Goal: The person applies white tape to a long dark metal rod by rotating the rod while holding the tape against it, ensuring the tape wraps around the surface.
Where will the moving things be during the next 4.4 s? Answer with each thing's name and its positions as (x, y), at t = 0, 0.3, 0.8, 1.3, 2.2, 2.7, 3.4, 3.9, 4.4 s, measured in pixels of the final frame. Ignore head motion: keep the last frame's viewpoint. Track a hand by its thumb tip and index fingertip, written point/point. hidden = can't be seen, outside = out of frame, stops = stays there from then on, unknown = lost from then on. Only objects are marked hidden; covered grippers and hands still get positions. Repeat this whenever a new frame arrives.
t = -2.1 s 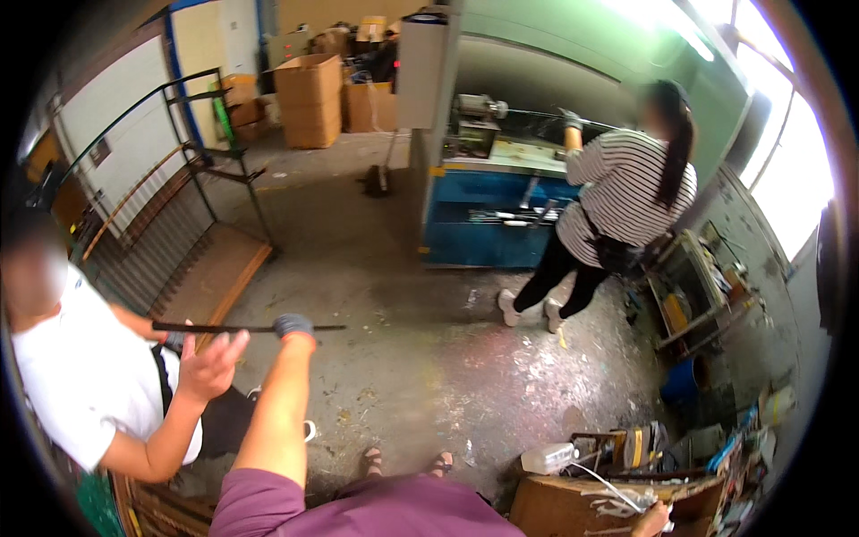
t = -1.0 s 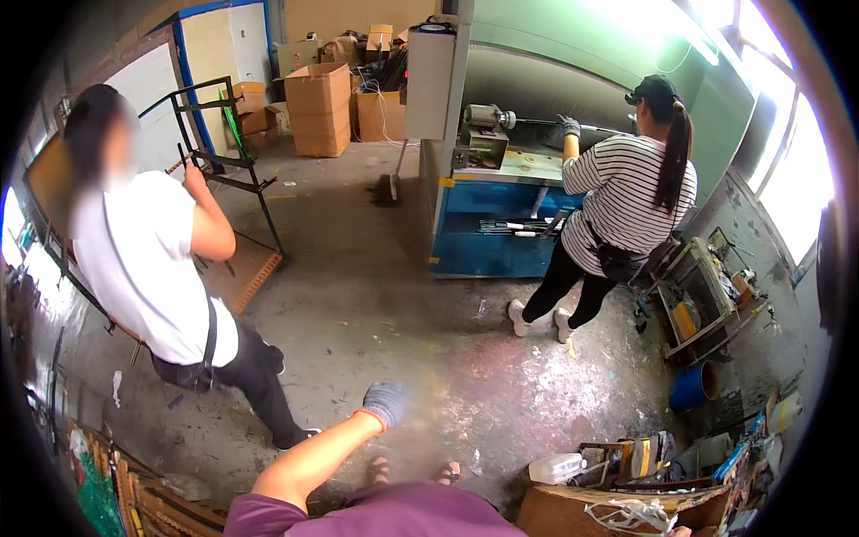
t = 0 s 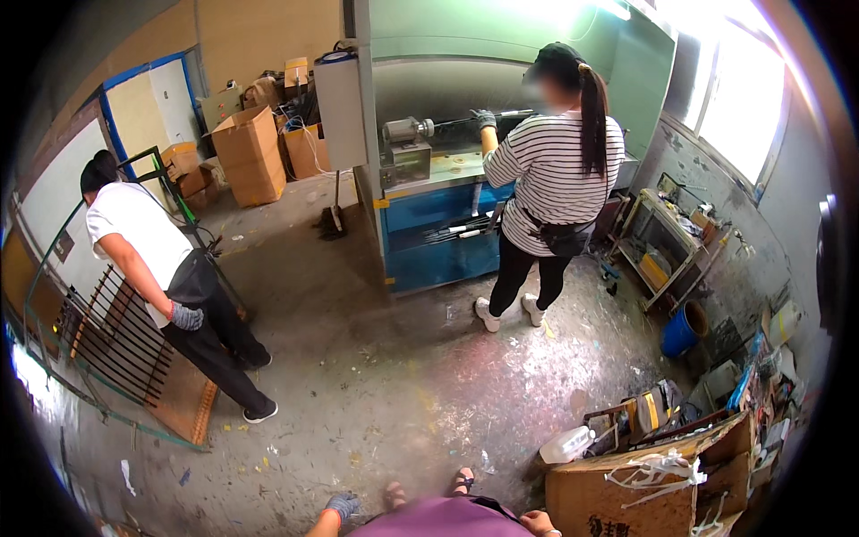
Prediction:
long dark rod: (494, 115) (494, 115) (494, 115) (494, 115) (494, 115) (494, 115) (436, 241) (440, 265) (432, 284)
white tape strip: hidden hidden hidden hidden hidden hidden (435, 228) (442, 285) (426, 313)
left hand: (360, 504)/(357, 505) (362, 495)/(357, 495) (370, 510)/(363, 511) (370, 503)/(366, 505) (380, 498)/(375, 497) (375, 500)/(369, 501) (429, 310)/(445, 304) (439, 331)/(462, 331) (410, 358)/(421, 357)
right hand: (522, 516)/(522, 516) (540, 504)/(539, 503) (533, 512)/(532, 511) (533, 507)/(531, 507) (556, 447)/(552, 457) (516, 212)/(514, 225) (471, 396)/(471, 402) (467, 387)/(468, 354) (432, 352)/(431, 346)

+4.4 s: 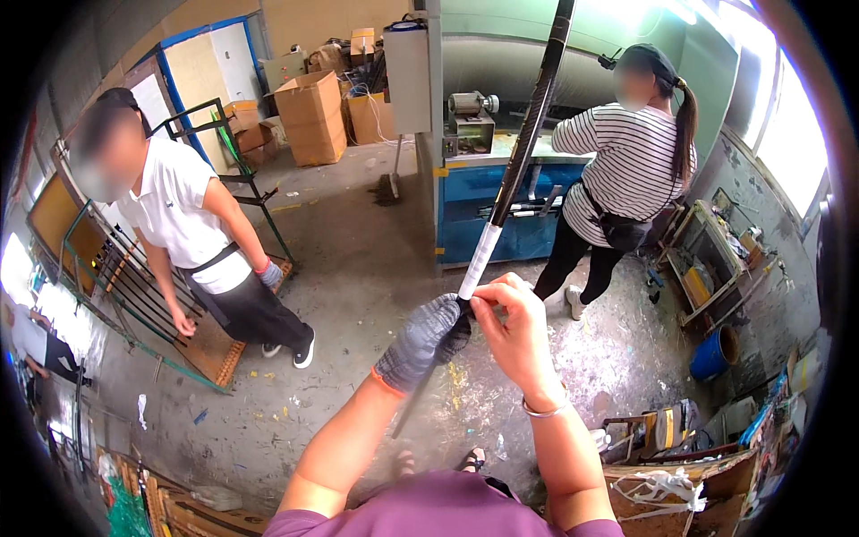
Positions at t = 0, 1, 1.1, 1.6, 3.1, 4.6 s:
long dark rod: (486, 248) (401, 285) (406, 279) (417, 237) (423, 261) (320, 311)
white tape strip: (479, 263) (454, 308) (468, 297) (491, 283) (530, 306) (632, 421)
left hand: (456, 306)/(467, 306) (369, 362)/(391, 346) (364, 355)/(388, 343) (390, 297)/(410, 298) (413, 288)/(424, 293) (326, 326)/(324, 324)
right hand: (479, 303)/(478, 296) (527, 282)/(535, 283) (559, 274)/(565, 278) (600, 314)/(605, 323) (652, 348)/(656, 355) (636, 425)/(639, 428)

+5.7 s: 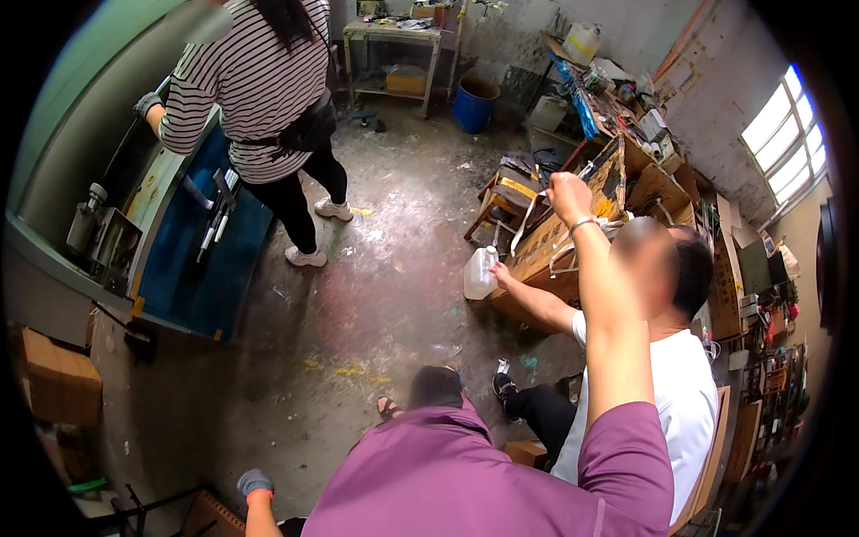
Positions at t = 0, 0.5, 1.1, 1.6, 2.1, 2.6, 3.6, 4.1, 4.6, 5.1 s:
long dark rod: (152, 99) (152, 99) (152, 99) (152, 99) (152, 99) (152, 99) (152, 99) (152, 99) (152, 99) (137, 189)
white tape strip: (529, 215) (458, 215) (541, 222) (594, 231) (598, 240) (598, 240) (598, 240) (598, 240) hidden hidden
left hand: (265, 481)/(260, 482) (319, 486)/(312, 488) (314, 490)/(312, 494) (337, 472)/(335, 477) (420, 401)/(414, 404) (458, 447)/(457, 450) (440, 500)/(439, 501) (444, 475)/(443, 478) (443, 482)/(441, 483) (399, 479)/(392, 476)
right hand: (551, 192)/(558, 191) (487, 186)/(490, 182) (589, 204)/(597, 203) (624, 213)/(632, 207) (599, 169)/(601, 155) (527, 222)/(523, 211) (502, 330)/(500, 316) (455, 263)/(451, 248) (226, 173)/(243, 183) (278, 273)/(291, 284)

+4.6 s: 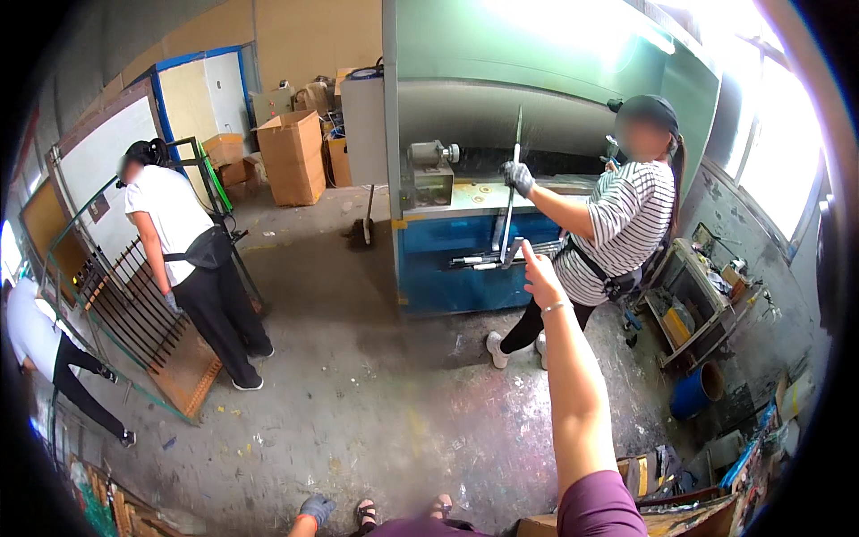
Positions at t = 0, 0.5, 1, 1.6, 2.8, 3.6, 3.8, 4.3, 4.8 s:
long dark rod: (511, 191) (494, 205) (381, 300) (344, 347) (314, 334) (292, 331) (288, 332) (279, 334) (286, 340)
white tape strip: hidden (497, 184) (406, 286) (399, 323) (490, 366) (488, 364) (486, 364) (480, 366) (478, 374)
left hand: (335, 504)/(331, 504) (345, 454)/(344, 451) (381, 348)/(406, 361) (347, 393)/(363, 399) (309, 381)/(334, 393) (299, 377)/(309, 382) (297, 371)/(309, 380) (291, 371)/(303, 379) (292, 367)/(298, 376)
right hand: (523, 245)/(524, 261) (485, 314)/(481, 326) (411, 469)/(406, 461) (372, 395)/(368, 391) (599, 416)/(599, 423) (615, 414)/(616, 422) (615, 418)/(616, 426) (614, 423)/(615, 429) (613, 433)/(614, 439)

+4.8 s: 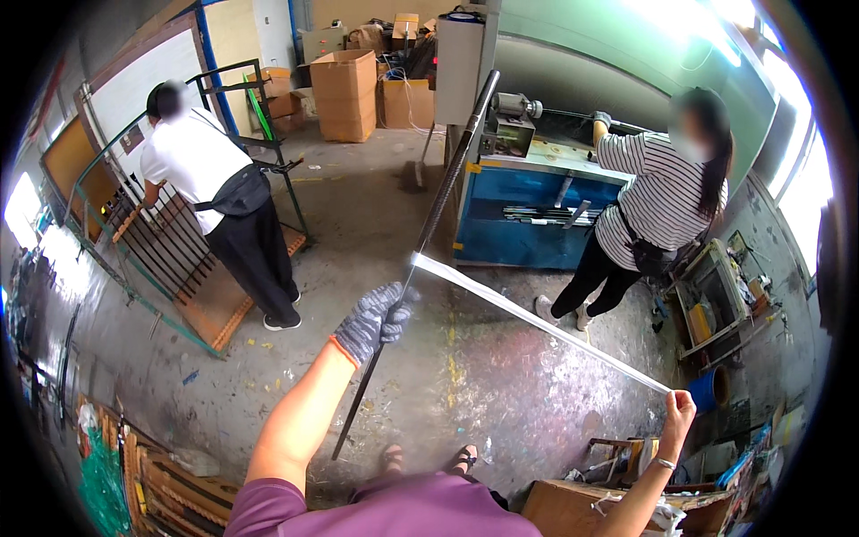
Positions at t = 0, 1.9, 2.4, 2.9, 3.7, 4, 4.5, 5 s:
long dark rod: (417, 255) (305, 262) (287, 286) (290, 284) hidden hidden hidden hidden
white tape strip: (544, 324) hidden hidden hidden (646, 516) stops
left hand: (403, 289)/(408, 300) (340, 301)/(337, 298) (324, 317)/(322, 314) (309, 298)/(304, 294) (363, 449)/(356, 446) (351, 462)/(346, 461) (390, 428)/(385, 427) (372, 446)/(367, 444)

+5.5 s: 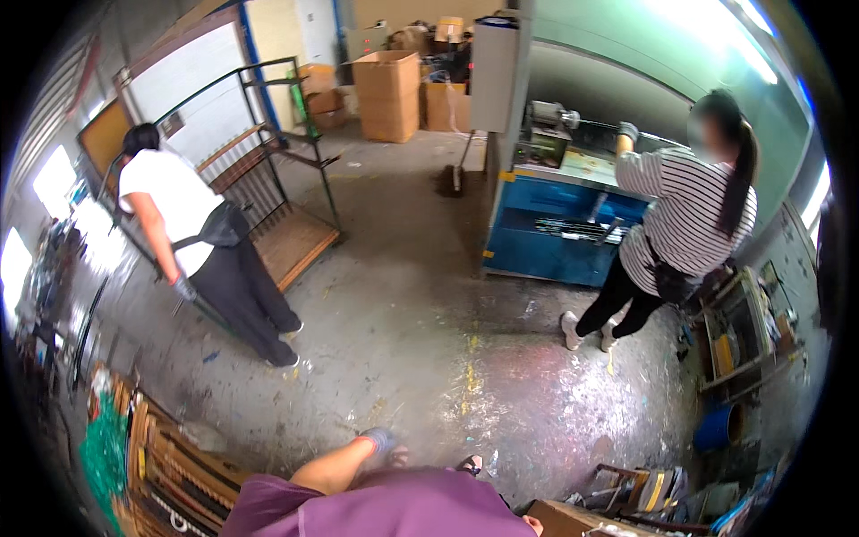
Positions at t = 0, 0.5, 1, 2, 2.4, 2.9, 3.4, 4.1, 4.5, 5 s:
long dark rod: (636, 133) (636, 133) (636, 133) (636, 133) (636, 133) (636, 133) (636, 133) (602, 213) (596, 248) (577, 281)
left hand: (396, 446)/(392, 441) (383, 455)/(381, 453) (393, 454)/(390, 452) (394, 449)/(390, 445) (392, 447)/(387, 443) (385, 456)/(380, 453) (386, 456)/(381, 452) (500, 349)/(501, 341) (569, 310)/(584, 325) (533, 354)/(540, 346)
right hand: (523, 517)/(520, 519) (519, 525)/(518, 527) (520, 525)/(521, 525) (523, 522)/(522, 522) (546, 500)/(544, 502) (557, 475)/(554, 477) (653, 272)/(643, 281) (579, 337)/(572, 350) (522, 422)/(527, 393) (554, 343)/(558, 345)

